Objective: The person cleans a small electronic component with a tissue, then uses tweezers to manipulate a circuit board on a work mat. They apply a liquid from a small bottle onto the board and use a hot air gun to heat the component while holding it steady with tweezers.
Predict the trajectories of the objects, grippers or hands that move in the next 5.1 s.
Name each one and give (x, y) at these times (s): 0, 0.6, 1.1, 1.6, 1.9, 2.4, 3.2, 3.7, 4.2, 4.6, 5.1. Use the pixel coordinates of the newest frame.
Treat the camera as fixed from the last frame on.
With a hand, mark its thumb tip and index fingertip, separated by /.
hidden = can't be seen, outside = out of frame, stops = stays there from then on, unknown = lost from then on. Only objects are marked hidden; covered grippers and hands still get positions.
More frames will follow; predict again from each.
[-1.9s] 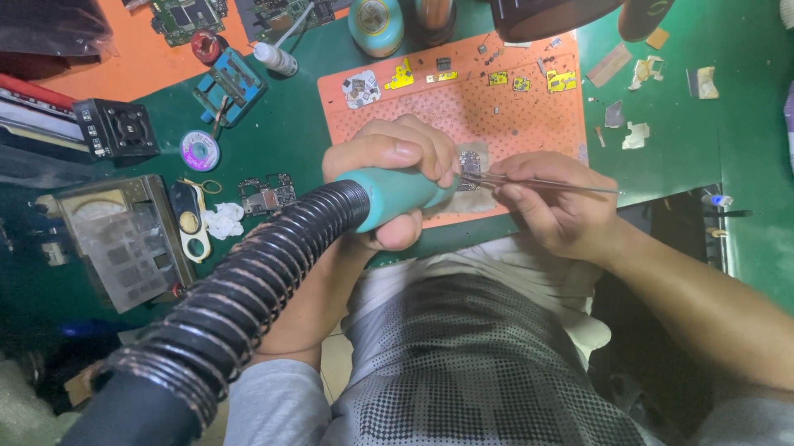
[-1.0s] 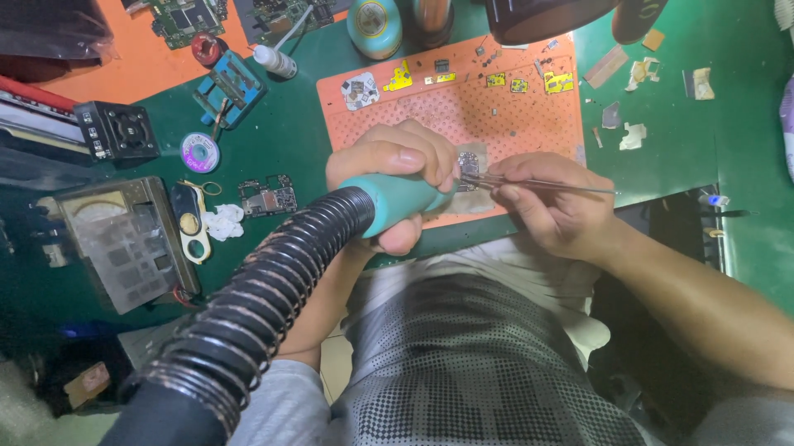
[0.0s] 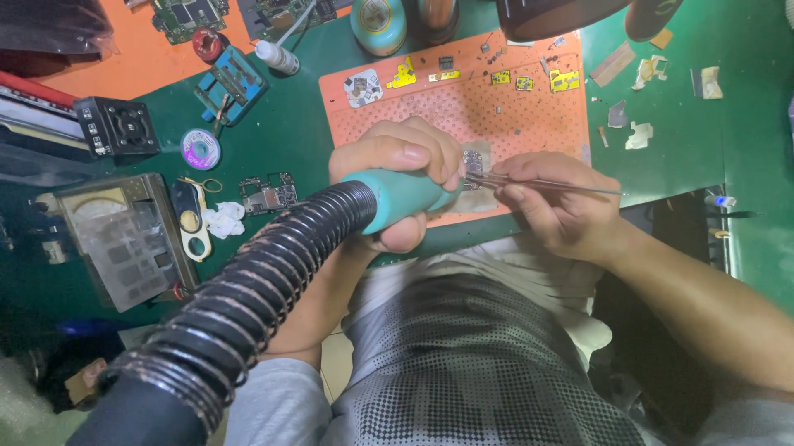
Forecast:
left hand: (410, 240)/(419, 164) (409, 238)/(416, 161) (408, 238)/(415, 159) (412, 239)/(416, 161) (411, 239)/(415, 161) (407, 240)/(412, 162) (399, 242)/(405, 159) (399, 241)/(403, 160) (406, 239)/(415, 163) stops

